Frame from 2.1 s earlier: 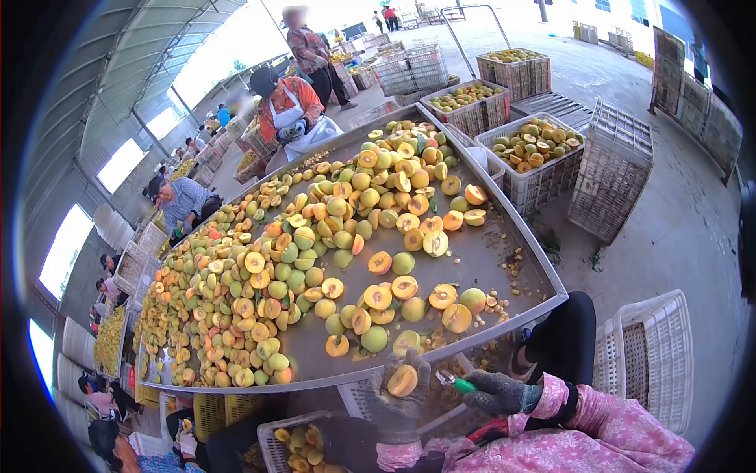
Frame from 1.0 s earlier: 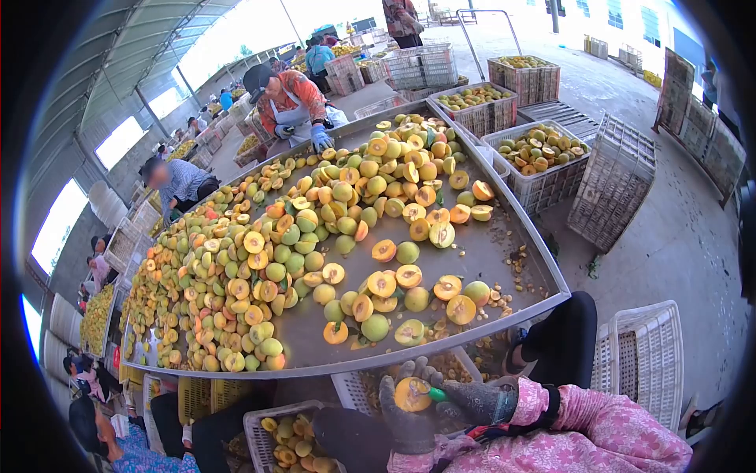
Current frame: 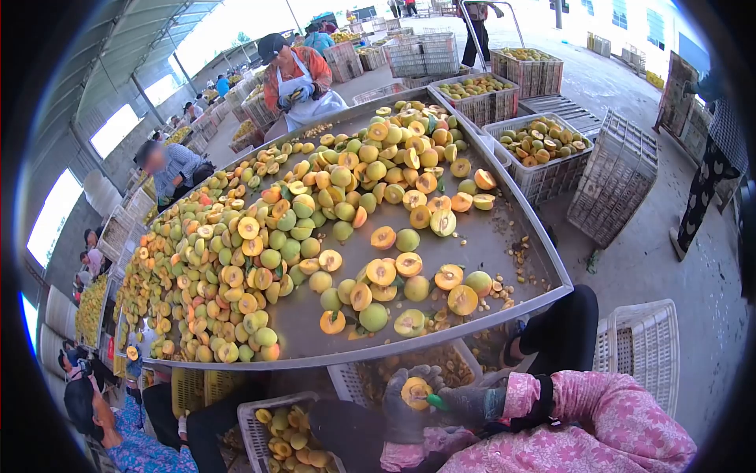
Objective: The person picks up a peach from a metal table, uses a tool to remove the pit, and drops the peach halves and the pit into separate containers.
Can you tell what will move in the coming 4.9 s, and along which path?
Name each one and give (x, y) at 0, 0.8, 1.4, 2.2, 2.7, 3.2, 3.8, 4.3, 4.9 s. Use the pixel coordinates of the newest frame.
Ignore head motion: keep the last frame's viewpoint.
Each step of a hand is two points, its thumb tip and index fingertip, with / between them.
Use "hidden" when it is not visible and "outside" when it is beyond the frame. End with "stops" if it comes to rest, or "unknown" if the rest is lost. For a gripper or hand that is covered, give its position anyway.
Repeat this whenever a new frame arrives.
green-handled pitting tool: (432, 400) (431, 402) (425, 398) (425, 400) (425, 400) (424, 399) (425, 395) (418, 399) (420, 409)
yellow peach half: (416, 393) (415, 394) (409, 388) (409, 392) (407, 392) (408, 389) (391, 397) (399, 398) (407, 403)
left hand: (399, 374)/(425, 369) (397, 377)/(418, 373) (384, 374)/(409, 362) (387, 377)/(411, 369) (384, 377)/(406, 369) (415, 386)/(403, 382) (366, 385)/(388, 368) (374, 383)/(396, 373) (382, 388)/(403, 380)
right hand: (441, 414)/(434, 410) (432, 417)/(427, 410) (423, 414)/(432, 419) (432, 418)/(431, 415) (427, 412)/(429, 410) (433, 416)/(437, 399) (431, 408)/(429, 401) (425, 416)/(418, 391) (427, 392)/(411, 400)

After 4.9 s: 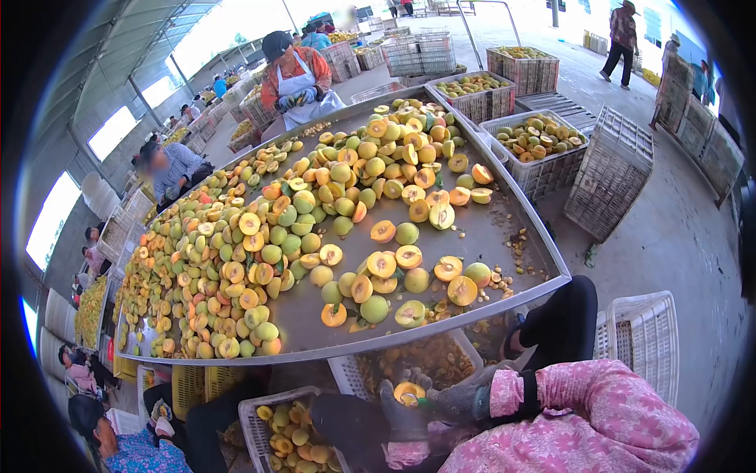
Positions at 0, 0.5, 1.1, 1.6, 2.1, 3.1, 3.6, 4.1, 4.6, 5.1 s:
green-handled pitting tool: (422, 401) (442, 378) (481, 357) (494, 338) (468, 318) (449, 334) (430, 367) (422, 375) (419, 380) (428, 372)
yellow peach half: (409, 394) (291, 418) hidden hidden hidden hidden hidden hidden hidden hidden
yellow peach half: (462, 290) (462, 290) (451, 266) (444, 298) (451, 339) (400, 356) (398, 366) (401, 372) stops
left hand: (384, 380)/(404, 371) (266, 409)/(271, 401) (472, 277)/(451, 276) (449, 287)/(437, 283) (416, 345)/(424, 332) (383, 355)/(393, 335) (368, 362)/(391, 342) (373, 368)/(392, 341) (380, 370)/(388, 352) (380, 363)/(397, 349)
right hand: (429, 384)/(413, 392) (448, 387)/(436, 374) (484, 370)/(484, 362) (495, 353)/(487, 343) (461, 333)/(451, 324) (456, 338)/(446, 325) (444, 385)/(435, 370) (430, 398)/(421, 379) (429, 413)/(415, 379) (429, 396)/(426, 373)

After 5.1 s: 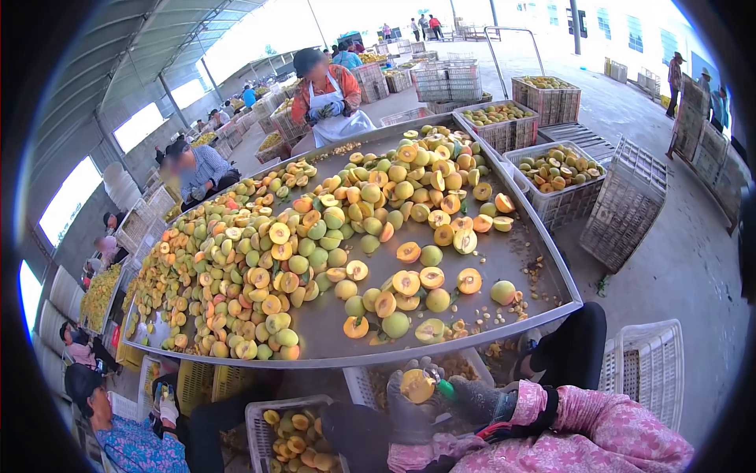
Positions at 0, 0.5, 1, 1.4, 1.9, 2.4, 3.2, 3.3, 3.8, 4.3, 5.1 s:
green-handled pitting tool: (443, 385) (444, 359) (438, 393) (434, 395) (435, 401) (443, 403) (445, 409) (444, 409) (439, 409) (439, 400) (434, 406)
yellow peach half: (417, 385) (423, 390) (414, 396) (415, 396) (420, 400) (428, 400) (430, 405) (430, 404) (425, 400) (414, 398) (418, 400)
left hand: (401, 372)/(417, 361) (408, 381)/(423, 370) (386, 385)/(415, 368) (389, 384)/(417, 368) (417, 386)/(423, 377) (429, 387)/(439, 377) (428, 388)/(438, 384) (424, 387)/(436, 383) (400, 387)/(419, 376) stops
right hand: (442, 408)/(441, 387) (439, 381)/(436, 363) (447, 410)/(437, 388) (446, 421)/(433, 378) (442, 422)/(435, 396) (444, 417)/(439, 410) (446, 426)/(447, 423) (447, 426)/(447, 426) (442, 425)/(442, 426) (441, 417)/(437, 412) (439, 422)/(435, 398)

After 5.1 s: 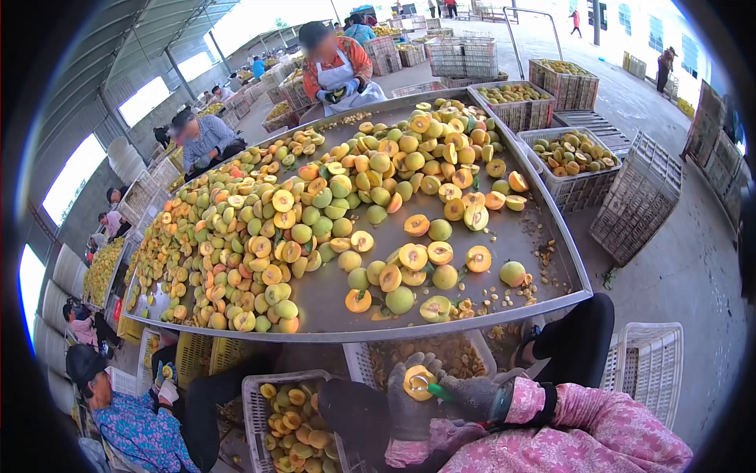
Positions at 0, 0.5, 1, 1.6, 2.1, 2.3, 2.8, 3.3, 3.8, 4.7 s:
green-handled pitting tool: (435, 389) (428, 395) (429, 397) (483, 366) (492, 352) (487, 344) (475, 348) (464, 356) (454, 364) (451, 376)
yellow peach half: (419, 382) (417, 384) (366, 386) hidden hidden hidden hidden hidden hidden hidden
yellow peach half: (413, 257) (413, 257) (413, 257) (413, 257) (420, 275) (429, 305) (456, 337) (445, 347) (450, 348) (441, 363)
left hand: (398, 365)/(417, 354) (394, 371)/(412, 361) (338, 374)/(357, 363) (394, 253)/(379, 248) (421, 273)/(410, 252) (425, 299)/(428, 284) (467, 335)/(454, 320) (440, 331)/(449, 318) (464, 340)/(450, 322) (437, 345)/(452, 342)
right hand: (439, 407)/(436, 381) (437, 407)/(441, 395) (438, 409)/(427, 406) (487, 377)/(479, 363) (493, 367)/(485, 347) (494, 362)/(481, 349) (482, 363)/(470, 356) (471, 374)/(471, 362) (446, 383)/(439, 364) (445, 387)/(449, 389)

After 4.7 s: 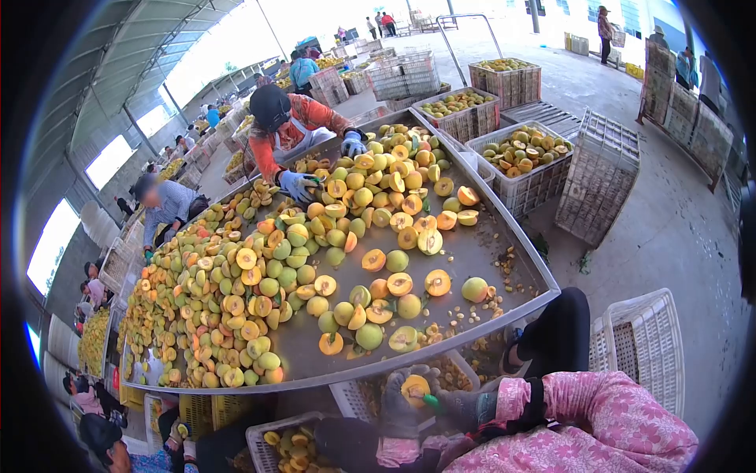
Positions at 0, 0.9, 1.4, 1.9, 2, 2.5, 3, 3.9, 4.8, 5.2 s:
green-handled pitting tool: (429, 400) (431, 400) (432, 403) (429, 401) (427, 402) (421, 403) (425, 387) (434, 388) (415, 381) (415, 383)
yellow peach half: (415, 390) (416, 393) (419, 397) (415, 393) (416, 393) (406, 387) (378, 402) (283, 463) hidden hidden
left hand: (406, 375)/(421, 369) (413, 378)/(426, 374) (411, 382)/(426, 378) (402, 380)/(417, 374) (404, 381)/(418, 374) (399, 380)/(395, 371) (354, 394)/(370, 376) (265, 454)/(280, 441) (401, 388)/(396, 377) (399, 389)/(405, 379)
right hand: (424, 411)/(430, 411) (429, 396)/(432, 407) (434, 414)/(433, 416) (432, 416)/(428, 413) (430, 416)/(428, 415) (422, 420)/(425, 415) (428, 401)/(433, 390) (434, 403)/(439, 392) (408, 396)/(405, 391) (414, 398)/(407, 393)

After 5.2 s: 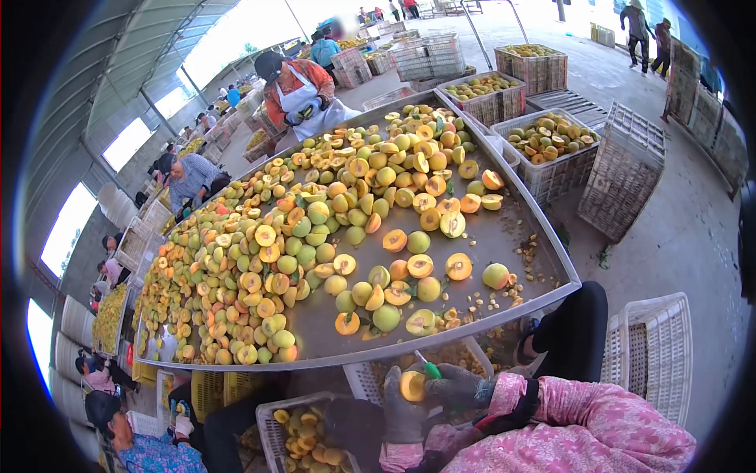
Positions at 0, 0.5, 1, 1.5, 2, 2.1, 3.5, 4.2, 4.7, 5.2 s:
green-handled pitting tool: (430, 369) (442, 388) (434, 398) (438, 413) (456, 394) (453, 392) (425, 383) (432, 392) (435, 394) (434, 388)
orange peach half: (347, 323) (347, 323) (347, 323) (347, 323) (347, 323) (347, 323) (404, 379) (414, 383) (418, 382) (420, 378)
left hand: (413, 374)/(420, 364) (385, 376)/(411, 365) (395, 379)/(416, 368) (401, 379)/(420, 370) (292, 420)/(289, 417) (299, 402)/(294, 397) (379, 368)/(399, 349) (394, 367)/(411, 357) (407, 364)/(422, 362) (404, 361)/(422, 357)
right hand: (427, 384)/(420, 378) (446, 400)/(441, 391) (438, 405)/(429, 390) (442, 409)/(437, 413) (458, 400)/(460, 395) (457, 396)/(456, 395) (446, 409)/(428, 383) (431, 410)/(421, 393) (436, 407)/(432, 407) (434, 395)/(434, 400)

